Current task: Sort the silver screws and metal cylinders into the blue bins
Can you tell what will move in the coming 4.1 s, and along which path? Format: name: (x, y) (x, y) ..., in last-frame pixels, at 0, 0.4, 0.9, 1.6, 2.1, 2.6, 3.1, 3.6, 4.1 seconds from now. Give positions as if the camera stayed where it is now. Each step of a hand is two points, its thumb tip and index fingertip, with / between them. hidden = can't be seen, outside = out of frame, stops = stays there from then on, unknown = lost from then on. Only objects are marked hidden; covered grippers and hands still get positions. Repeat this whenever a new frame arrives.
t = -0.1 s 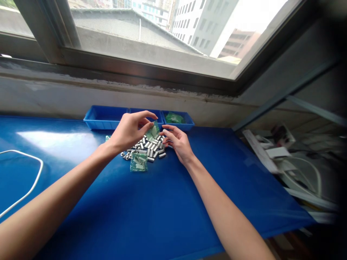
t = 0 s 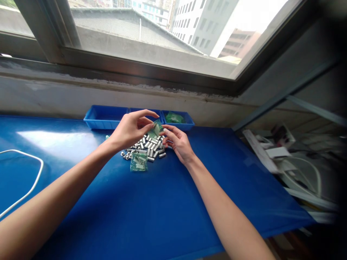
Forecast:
green plastic parts bag: (156, 130) (158, 135) (178, 117) (175, 118) (175, 118) (175, 118) (175, 118) hidden hidden
pale green bag of metal parts: (139, 162) (139, 162) (139, 162) (138, 161) (143, 150) (159, 133) (162, 132) (175, 118) (171, 117)
bright green plastic parts bag: (107, 137) (107, 137) (107, 137) (107, 137) (115, 144) (144, 135) (149, 142) stops
left hand: (156, 126)/(158, 119) (158, 132)/(159, 122) (160, 140)/(164, 137) (128, 137)/(135, 137) (115, 145)/(128, 132) (149, 141)/(151, 128) (157, 138)/(158, 128) (151, 142)/(150, 135) (149, 142)/(151, 135)
right hand: (164, 131)/(162, 128) (162, 135)/(162, 137) (186, 122)/(187, 121) (142, 164)/(145, 148) (142, 155)/(147, 148) (164, 131)/(164, 130) (166, 133)/(166, 132) (180, 124)/(184, 120) (171, 130)/(170, 122)

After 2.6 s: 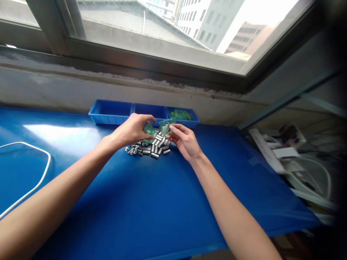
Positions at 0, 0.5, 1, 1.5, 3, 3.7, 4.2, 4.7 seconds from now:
pale green bag of metal parts: (165, 129) (167, 128) (181, 114) (177, 113) (180, 113) hidden hidden hidden
bright green plastic parts bag: (150, 130) (154, 138) (154, 135) (153, 136) (193, 111) (180, 115) stops
left hand: (154, 137)/(156, 124) (163, 134)/(163, 124) (156, 138)/(155, 131) (154, 138)/(156, 131) (169, 128)/(170, 122) (168, 132)/(170, 127) (163, 131)/(166, 128) (130, 130)/(133, 127)
right hand: (170, 127)/(170, 126) (172, 129)/(172, 128) (186, 121)/(190, 116) (176, 127)/(175, 118) (197, 115)/(194, 113) (171, 120)/(173, 111) (172, 119)/(171, 113) (148, 139)/(147, 132)

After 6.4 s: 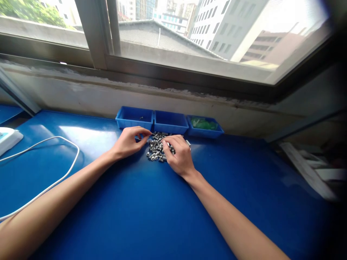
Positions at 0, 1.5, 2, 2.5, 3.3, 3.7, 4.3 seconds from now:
small silver screw: hidden (147, 125) (138, 121) (129, 117) hidden hidden hidden
small silver screw: hidden hidden hidden (152, 141) (139, 118) (133, 117) hidden
left hand: (150, 137)/(152, 135) (149, 127)/(145, 127) (149, 129)/(150, 125) (150, 143)/(155, 142) (144, 120)/(143, 113) (149, 141)/(158, 138) (148, 139)/(152, 140)
right hand: (164, 142)/(162, 144) (160, 145)/(157, 150) (160, 145)/(157, 149) (161, 143)/(159, 146) stops

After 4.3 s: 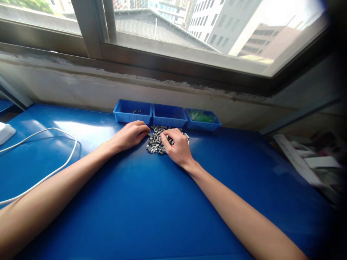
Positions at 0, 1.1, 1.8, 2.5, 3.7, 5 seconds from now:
left hand: (147, 133)/(151, 133) (151, 131)/(153, 128) (148, 127)/(155, 125) (150, 131)/(153, 128) (149, 129)/(157, 125) (148, 130)/(153, 125)

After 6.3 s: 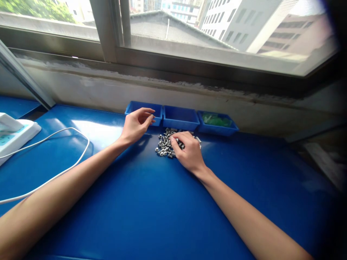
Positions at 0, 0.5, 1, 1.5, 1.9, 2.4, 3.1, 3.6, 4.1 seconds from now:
small silver screw: hidden hidden (162, 135) (150, 109) hidden hidden hidden hidden hidden
small silver screw: hidden hidden hidden hidden hidden (157, 146) (154, 135) hidden hidden
left hand: (155, 117)/(155, 112) (160, 136)/(166, 133) (162, 135)/(163, 135) (157, 113)/(154, 106) (165, 143)/(164, 139) (159, 151)/(160, 146) (163, 131)/(158, 130) (158, 123)/(157, 117) (159, 144)/(161, 143)
right hand: (172, 138)/(170, 142) (172, 139)/(169, 142) (171, 139)/(169, 142) (172, 139)/(169, 143) (172, 139)/(170, 141) (172, 139)/(170, 142) (171, 139)/(169, 142) (172, 139)/(170, 142) (178, 136)/(182, 147)

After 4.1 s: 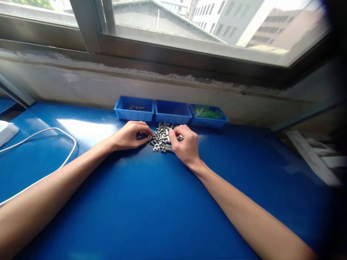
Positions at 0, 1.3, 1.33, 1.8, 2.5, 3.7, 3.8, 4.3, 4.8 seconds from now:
small silver screw: hidden hidden hidden hidden hidden (152, 140) (152, 138) (149, 115) hidden
left hand: (151, 139)/(154, 138) (146, 113)/(145, 101) (147, 114)/(146, 104) (153, 137)/(150, 137) (150, 143)/(151, 140) (154, 142)/(151, 141) (154, 139)/(151, 138) (152, 118)/(149, 115) (152, 121)/(152, 113)
right hand: (171, 129)/(175, 141) (167, 131)/(177, 145) (168, 131)/(177, 145) (168, 129)/(177, 145) (175, 129)/(183, 147) (176, 134)/(168, 130) (175, 133)/(168, 131) (178, 135)/(166, 128) (175, 134)/(167, 133)

